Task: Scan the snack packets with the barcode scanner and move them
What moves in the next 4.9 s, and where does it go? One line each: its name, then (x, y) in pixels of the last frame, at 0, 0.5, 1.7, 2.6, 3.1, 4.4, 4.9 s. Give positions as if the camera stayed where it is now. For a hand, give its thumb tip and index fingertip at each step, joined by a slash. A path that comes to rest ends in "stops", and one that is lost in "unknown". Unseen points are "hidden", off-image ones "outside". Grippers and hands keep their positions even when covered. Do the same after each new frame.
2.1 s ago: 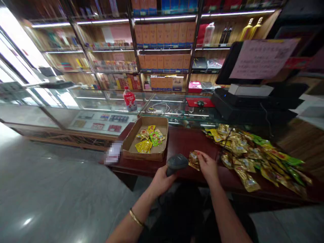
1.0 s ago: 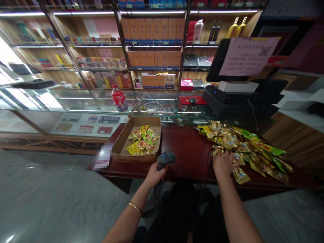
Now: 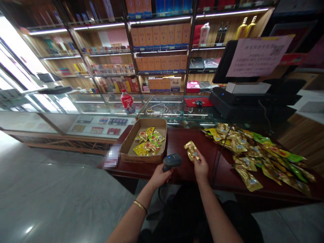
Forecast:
dark grey barcode scanner: (172, 161) (172, 164) (172, 162) (176, 167) (176, 168) (170, 162) (171, 164)
gold foil snack packet: (192, 151) (187, 152) (186, 155) (192, 159) (189, 161) hidden hidden
gold foil snack packet: (250, 180) (250, 180) (250, 180) (250, 180) (250, 180) (240, 170) (237, 172)
left hand: (175, 170)/(171, 173) (176, 171)/(171, 176) (176, 169)/(172, 174) (176, 178)/(176, 178) (175, 179)/(176, 177) (172, 170)/(169, 173) (173, 172)/(170, 174)
right hand: (194, 156)/(194, 150) (191, 159)/(191, 148) (190, 160)/(190, 150) (197, 156)/(196, 146) (193, 158)/(190, 148) (234, 164)/(237, 158) (230, 167)/(236, 167)

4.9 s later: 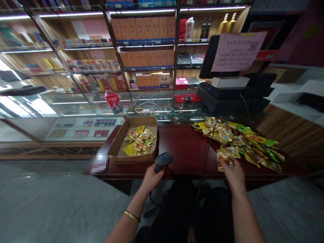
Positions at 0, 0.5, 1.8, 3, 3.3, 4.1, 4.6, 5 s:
dark grey barcode scanner: (163, 161) (164, 163) (169, 161) (159, 157) (159, 157) (160, 158) (168, 160) (173, 160)
gold foil snack packet: (225, 161) (181, 148) (181, 148) hidden hidden hidden hidden hidden
gold foil snack packet: hidden hidden hidden hidden (202, 131) (189, 143) stops
yellow snack packet: hidden hidden hidden hidden (196, 133) (185, 151) stops
gold foil snack packet: hidden hidden hidden hidden (209, 132) (201, 140) stops
left hand: (166, 168)/(163, 171) (164, 172)/(164, 173) (169, 171)/(168, 171) (164, 164)/(161, 167) (164, 164)/(161, 167) (165, 165)/(161, 168) (169, 170)/(168, 171) (175, 169)/(173, 171)
right hand: (219, 157)/(223, 157) (181, 148)/(182, 145) (180, 150)/(181, 147) (198, 127)/(201, 126) (198, 139)/(196, 135) (192, 145)/(192, 137) (191, 146)/(192, 139) (192, 148)/(192, 139)

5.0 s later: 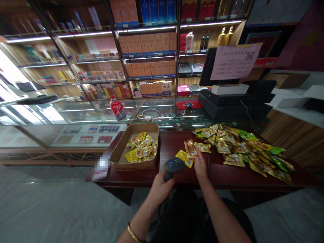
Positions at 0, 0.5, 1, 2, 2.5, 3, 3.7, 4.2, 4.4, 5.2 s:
dark grey barcode scanner: (174, 167) (170, 165) (164, 163) (172, 170) (171, 170) (168, 165) stops
yellow snack packet: (184, 158) (184, 158) (184, 158) (193, 153) (193, 153) (192, 152) (138, 146) stops
gold foil snack packet: (203, 148) (203, 148) (203, 148) (203, 148) (203, 148) (203, 148) (197, 144) (190, 147) (190, 156) (188, 155)
left hand: (176, 178)/(174, 179) (173, 175)/(170, 177) (168, 170)/(166, 175) (174, 181)/(172, 181) (173, 180)/(172, 181) (171, 173)/(168, 176) (170, 170)/(167, 174) stops
right hand: (194, 156)/(194, 146) (195, 155)/(194, 146) (170, 142)/(168, 135) (194, 156)/(193, 151) (194, 156)/(193, 152) (193, 155)/(192, 152) (196, 144)/(194, 139) (190, 148)/(191, 147) (191, 152)/(192, 151) (186, 158)/(188, 152)

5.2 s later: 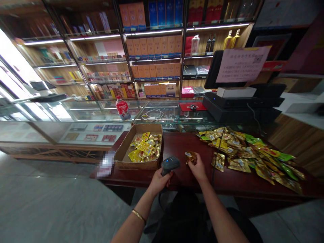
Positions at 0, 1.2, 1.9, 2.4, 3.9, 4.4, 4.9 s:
gold foil snack packet: (218, 161) (218, 161) (222, 163) (198, 157) (191, 154) (165, 138) hidden

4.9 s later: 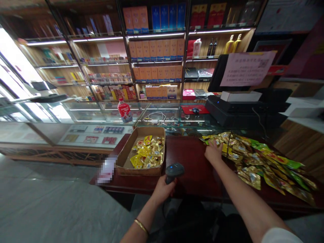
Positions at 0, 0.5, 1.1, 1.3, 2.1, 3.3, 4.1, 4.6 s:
green snack packet: (209, 142) (202, 163) (194, 166) (195, 168) (196, 168) (156, 155) stops
gold foil snack packet: hidden (204, 146) (204, 146) (204, 146) (204, 146) (203, 163) (201, 163) (200, 164)
right hand: (209, 150)/(205, 148) (200, 176)/(194, 170) (196, 168)/(201, 157) (196, 169)/(202, 158) (198, 168)/(205, 158) (197, 167)/(200, 159) (201, 169)/(209, 157) (200, 169)/(206, 157)

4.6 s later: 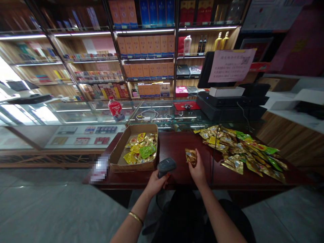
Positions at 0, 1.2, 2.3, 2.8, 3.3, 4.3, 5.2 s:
gold foil snack packet: hidden (205, 137) (186, 155) (188, 153) (188, 153) hidden hidden
gold foil snack packet: hidden hidden hidden hidden hidden (204, 137) (187, 152)
right hand: (191, 161)/(195, 150) (199, 143)/(202, 137) (187, 157)/(185, 150) (192, 156)/(189, 150) (192, 156)/(190, 150) (195, 146)/(202, 142) (190, 157)/(188, 151)

